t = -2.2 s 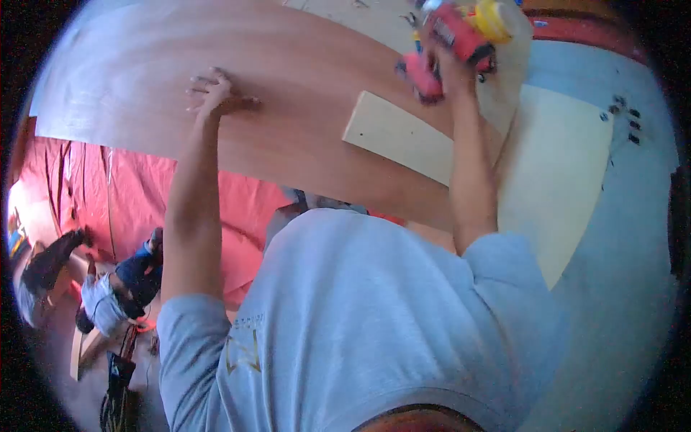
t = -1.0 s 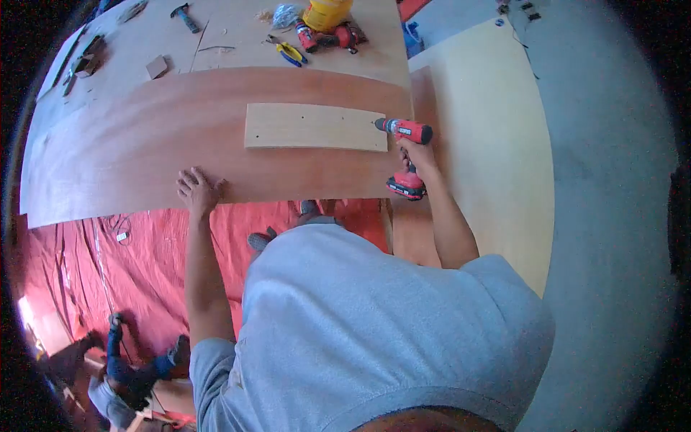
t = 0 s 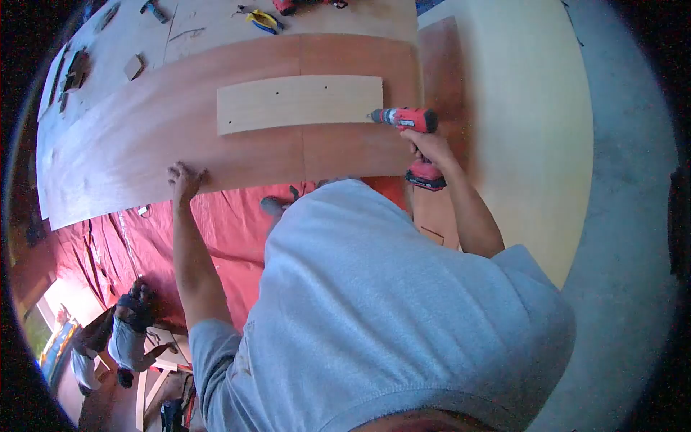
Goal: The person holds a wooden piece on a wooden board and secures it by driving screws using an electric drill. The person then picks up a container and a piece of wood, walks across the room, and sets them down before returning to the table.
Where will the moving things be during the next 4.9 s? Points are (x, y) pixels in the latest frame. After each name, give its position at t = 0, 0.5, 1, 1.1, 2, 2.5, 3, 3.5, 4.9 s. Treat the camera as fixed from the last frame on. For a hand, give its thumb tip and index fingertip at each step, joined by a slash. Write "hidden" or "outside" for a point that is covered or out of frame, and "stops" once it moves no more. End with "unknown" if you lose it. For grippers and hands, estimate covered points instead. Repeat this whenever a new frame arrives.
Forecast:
red cordless drill: (415, 127) (417, 117) (415, 107) (416, 107) (437, 122) (436, 124) (435, 124) (436, 121) (385, 84)
left hand: (200, 170)/(181, 154) (204, 169)/(175, 160) (203, 172)/(178, 161) (204, 171)/(178, 161) (372, 112)/(374, 104) (376, 104)/(379, 102) (375, 102)/(375, 99) (374, 103)/(376, 99) (291, 96)/(288, 104)
right hand: (404, 132)/(409, 140) (408, 125)/(413, 129) (406, 116)/(407, 103) (407, 117)/(408, 104) (424, 126)/(429, 130) (423, 129)/(430, 136) (420, 127)/(425, 133) (423, 123)/(427, 129) (373, 87)/(383, 98)

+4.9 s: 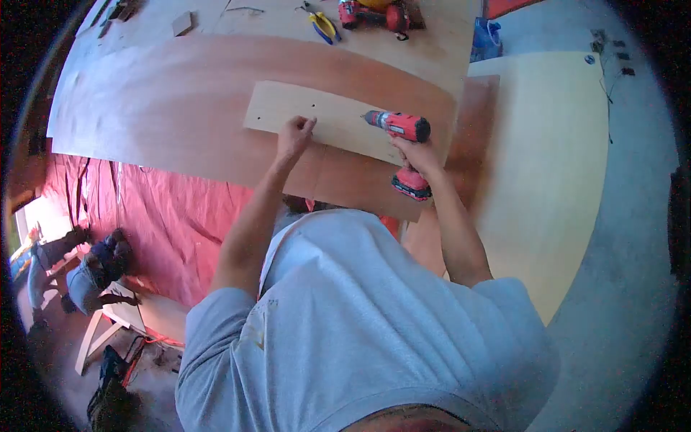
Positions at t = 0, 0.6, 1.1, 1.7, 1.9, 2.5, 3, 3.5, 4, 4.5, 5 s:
red cordless drill: (405, 134) (406, 133) (406, 135) (410, 141) (389, 129) (362, 120) (353, 119) (359, 120) (337, 97) (328, 89) (303, 108)
left hand: (316, 116)/(310, 122) (315, 117)/(301, 118) (361, 120)/(364, 113) (359, 112)/(357, 109) (321, 112)/(325, 116) (307, 117)/(298, 123) (317, 115)/(311, 112) (319, 117)/(307, 117) (318, 117)/(307, 119) (319, 116)/(308, 118) (261, 128)/(254, 132)
right hand: (393, 134)/(398, 146) (394, 138)/(399, 145) (394, 140)/(400, 147) (395, 145)/(401, 151) (376, 137)/(383, 142) (350, 128)/(358, 128) (344, 125)/(352, 117) (350, 128)/(356, 128) (336, 106)/(340, 99) (334, 96)/(337, 88) (298, 123)/(303, 120)

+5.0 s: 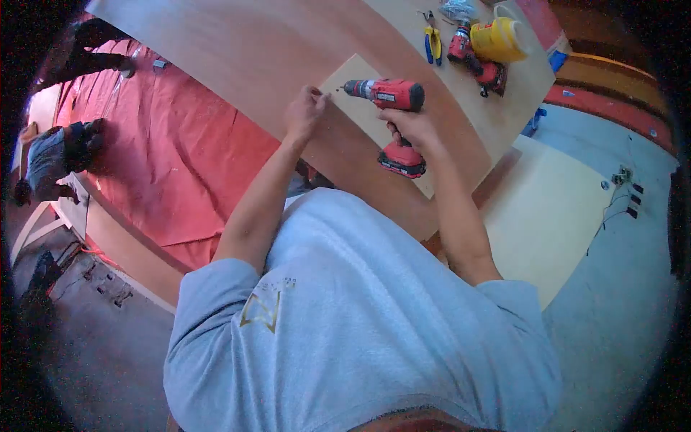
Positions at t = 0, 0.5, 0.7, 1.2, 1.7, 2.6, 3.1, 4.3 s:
red cordless drill: (394, 103) (378, 104) (380, 103) (373, 95) (369, 92) (349, 60) (370, 95) (338, 77)
left hand: (329, 92)/(317, 90) (331, 91)/(318, 83) (329, 91)/(318, 84) (330, 91)/(319, 87) (333, 95)/(323, 91) (327, 92)/(321, 88) (329, 93)/(323, 87) (295, 91)/(299, 95)
right hand: (381, 113)/(386, 113) (374, 115)/(380, 103) (373, 114)/(379, 100) (362, 104)/(367, 93) (353, 102)/(369, 97) (351, 74)/(349, 60) (369, 110)/(370, 89) (350, 91)/(358, 85)

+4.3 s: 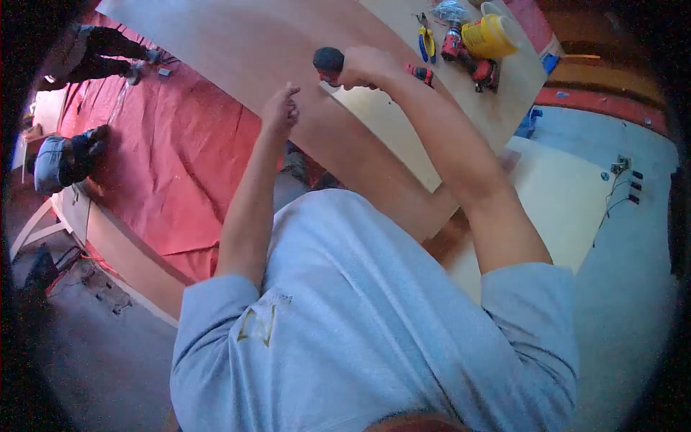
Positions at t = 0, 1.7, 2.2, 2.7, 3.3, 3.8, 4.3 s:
red cordless drill: (337, 67) (348, 60) (392, 121) (432, 143) (423, 126) (427, 118) (416, 121)
right hand: (348, 79)/(356, 75) (360, 78)/(365, 69) (378, 126)/(382, 124) (419, 137)/(422, 142) (411, 117)/(415, 112) (414, 112)/(416, 115) (407, 117)/(415, 119)

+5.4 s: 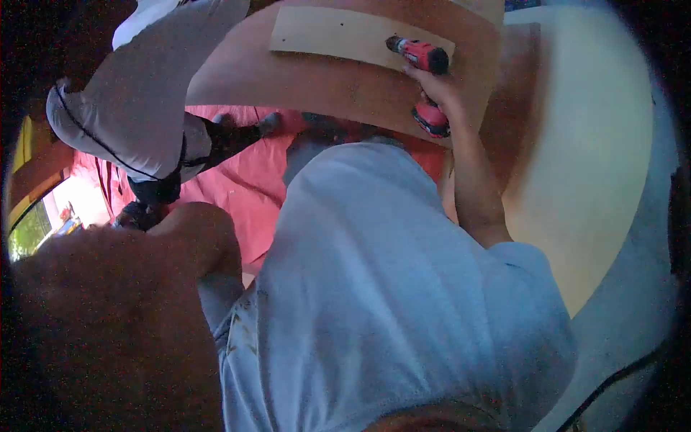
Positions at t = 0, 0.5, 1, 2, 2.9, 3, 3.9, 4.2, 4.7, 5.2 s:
red cordless drill: (423, 62) (396, 67) (396, 65) (394, 40) outside outside (437, 31) (465, 58) (470, 57) (477, 26)
left hand: outside (133, 193)/(84, 188) (315, 78)/(343, 82) (340, 54)/(339, 76) (346, 63)/(349, 77) (342, 58)/(344, 70) (354, 60)/(352, 79) (384, 56)/(375, 58) (379, 48)/(368, 31) (419, 63)/(419, 46)
right hand: (404, 68)/(415, 63) (375, 72)/(382, 73) (380, 70)/(390, 72) (374, 48)/(389, 45) outside outside (419, 31)/(413, 36) (449, 62)/(451, 64) (454, 60)/(456, 59) (473, 38)/(469, 30)

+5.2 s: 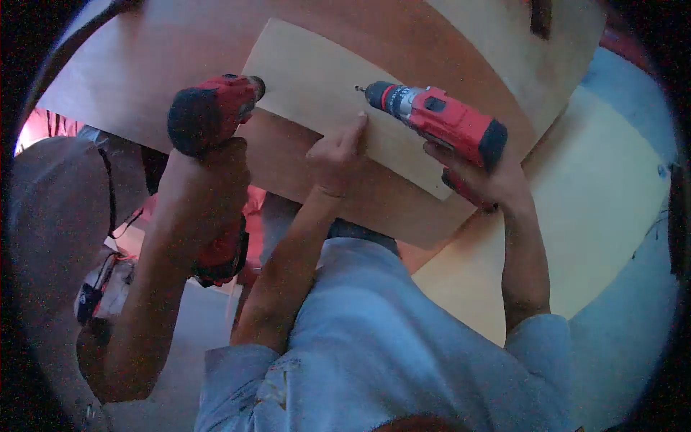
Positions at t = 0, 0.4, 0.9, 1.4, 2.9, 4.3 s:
red cordless drill: (451, 126) (449, 120) (330, 127) (341, 184) (457, 206) (451, 200)
left hand: (357, 133)/(363, 113) (369, 140)/(375, 124) (359, 141)/(363, 127) (363, 150)/(364, 143) (352, 98)/(343, 90) (357, 99)/(344, 92)
right hand: (432, 152)/(438, 121) (444, 150)/(446, 112) (370, 166)/(335, 122) (369, 209)/(330, 168) (450, 239)/(461, 203) (453, 229)/(464, 202)

